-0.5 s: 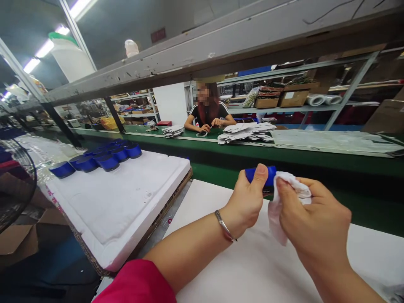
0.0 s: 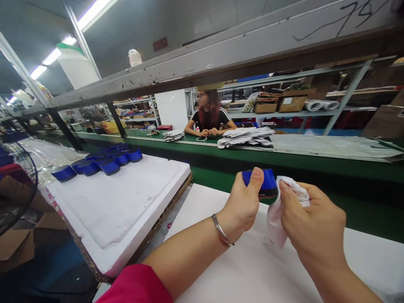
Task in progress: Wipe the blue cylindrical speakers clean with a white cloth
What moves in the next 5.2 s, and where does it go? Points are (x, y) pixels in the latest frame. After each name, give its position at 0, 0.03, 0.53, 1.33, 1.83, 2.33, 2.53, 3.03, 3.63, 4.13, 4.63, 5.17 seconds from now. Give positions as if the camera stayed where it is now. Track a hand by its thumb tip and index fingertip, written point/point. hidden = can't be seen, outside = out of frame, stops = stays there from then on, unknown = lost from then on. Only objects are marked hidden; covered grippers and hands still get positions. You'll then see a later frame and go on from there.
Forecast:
white cloth: (283, 206) (284, 206) (294, 204) (295, 207) (294, 216) (303, 217) (293, 216) (293, 210) (301, 207) (268, 200) (283, 202) (285, 208)
blue cylindrical speaker: (261, 183) (262, 183) (270, 185) (274, 186) (281, 191) (283, 191) (280, 190) (272, 191) (262, 184) (264, 187) (263, 188) (252, 183)
left hand: (260, 158)/(256, 175) (260, 157)/(257, 175) (248, 162)/(265, 179) (259, 163)/(268, 176) (272, 170)/(276, 174) (267, 163)/(280, 174) (277, 169)/(278, 173) (288, 181)/(273, 171) (236, 164)/(273, 180) (246, 168)/(267, 185) (247, 172)/(269, 183) (230, 156)/(261, 172)
right hand: (275, 183)/(278, 190) (277, 183)/(280, 189) (290, 177)/(293, 183) (288, 176)/(289, 182) (294, 172)/(292, 179) (291, 170)/(297, 181) (292, 170)/(293, 177) (289, 179)/(291, 187) (300, 174)/(303, 180) (267, 193)/(262, 199) (284, 185)/(284, 193) (281, 178)/(283, 185)

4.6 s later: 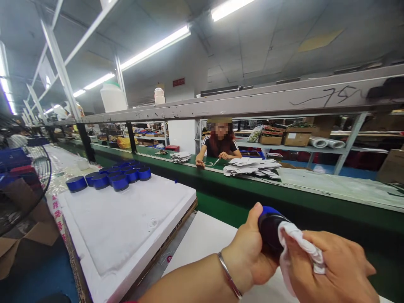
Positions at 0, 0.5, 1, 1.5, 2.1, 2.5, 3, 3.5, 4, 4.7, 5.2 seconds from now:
white cloth: (295, 248) (298, 256) (277, 261) (299, 258) (300, 262) (304, 256) (312, 265) (284, 268) (294, 263) (293, 257) (317, 259)
blue cylindrical speaker: (273, 227) (261, 221) (268, 223) (270, 224) (274, 226) (263, 219) (274, 226) (265, 227) (269, 226) (273, 239) (273, 234)
left hand: (254, 207)/(278, 223) (237, 187)/(269, 209) (264, 188)/(263, 207) (277, 199)/(267, 209) (248, 186)/(276, 211) (238, 194)/(271, 213) (266, 197)/(270, 207) (285, 218)/(255, 207) (269, 206)/(260, 202) (262, 211)/(272, 230) (259, 197)/(282, 217)
right hand: (294, 229)/(295, 238) (290, 220)/(294, 228) (273, 236)/(278, 245) (295, 217)/(298, 227) (289, 219)/(297, 225) (301, 219)/(311, 231) (306, 216)/(314, 226) (284, 220)/(286, 237) (291, 218)/(293, 226) (290, 227)/(298, 241) (312, 219)/(314, 229)

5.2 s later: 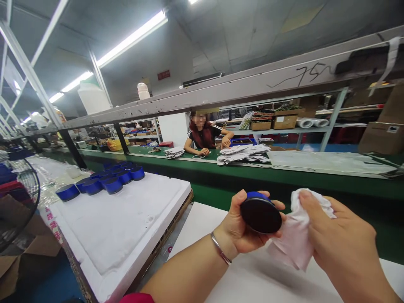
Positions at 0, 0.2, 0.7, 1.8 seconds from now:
white cloth: (300, 229) (300, 233) (284, 243) (297, 225)
blue cylindrical speaker: (260, 213) (259, 215) (267, 218) (258, 204)
left hand: (245, 181)/(268, 196) (258, 214)/(263, 187) (288, 263)/(262, 177) (273, 225)/(262, 196)
right hand: (294, 195)/(298, 203) (298, 192)/(307, 196) (275, 196)/(276, 200) (290, 192)/(297, 203)

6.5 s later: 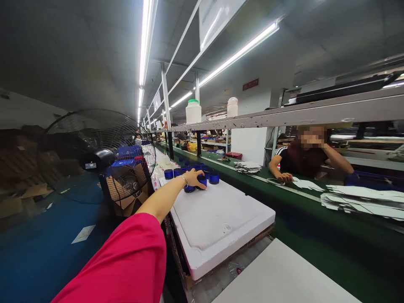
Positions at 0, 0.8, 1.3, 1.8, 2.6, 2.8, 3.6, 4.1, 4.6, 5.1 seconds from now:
blue cylindrical speaker: (201, 182) outside outside outside outside outside outside outside outside outside
blue cylindrical speaker: (189, 187) (294, 295) outside outside (301, 297) stops
left hand: (203, 184)/(200, 177) outside outside outside outside outside outside unknown

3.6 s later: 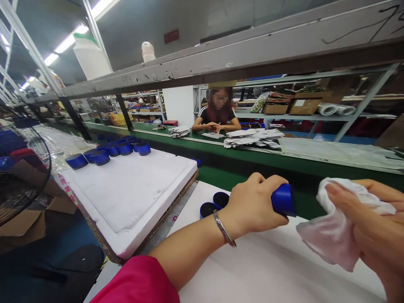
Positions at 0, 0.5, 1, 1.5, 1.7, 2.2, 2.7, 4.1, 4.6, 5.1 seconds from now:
white cloth: (310, 225) (319, 226) (310, 234) (308, 229) (334, 241) (303, 226) (302, 224) (304, 228) (300, 230) (303, 230)
blue cylindrical speaker: (283, 200) (297, 215) (277, 195) (283, 200) (305, 220) (277, 194) (281, 194) (286, 206) (282, 203) (284, 206)
left hand: (287, 222)/(289, 187) (305, 238)/(301, 203) (302, 228)/(281, 183) (300, 233)/(289, 191) (310, 254)/(304, 203) (295, 225)/(282, 186) (291, 218)/(278, 182) (301, 235)/(289, 196) (296, 231)/(287, 195) (298, 237)/(292, 200)

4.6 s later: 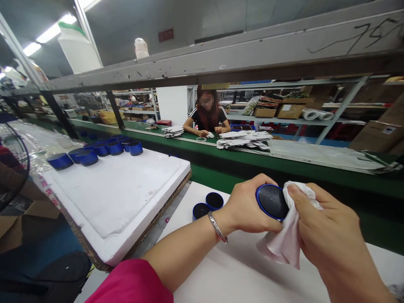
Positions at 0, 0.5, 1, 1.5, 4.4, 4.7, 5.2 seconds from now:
white cloth: (288, 227) (292, 227) (318, 231) (316, 237) hidden hidden hidden
blue cylindrical speaker: (272, 202) (274, 205) (276, 203) (270, 196) hidden hidden (265, 186)
left hand: (285, 228)/(277, 194) (287, 235)/(281, 198) (283, 233)/(282, 191) (275, 221)/(275, 186) unknown
right hand: (287, 183)/(288, 198) (282, 186)/(291, 200) (312, 176)/(312, 192) (287, 213)/(289, 208) unknown

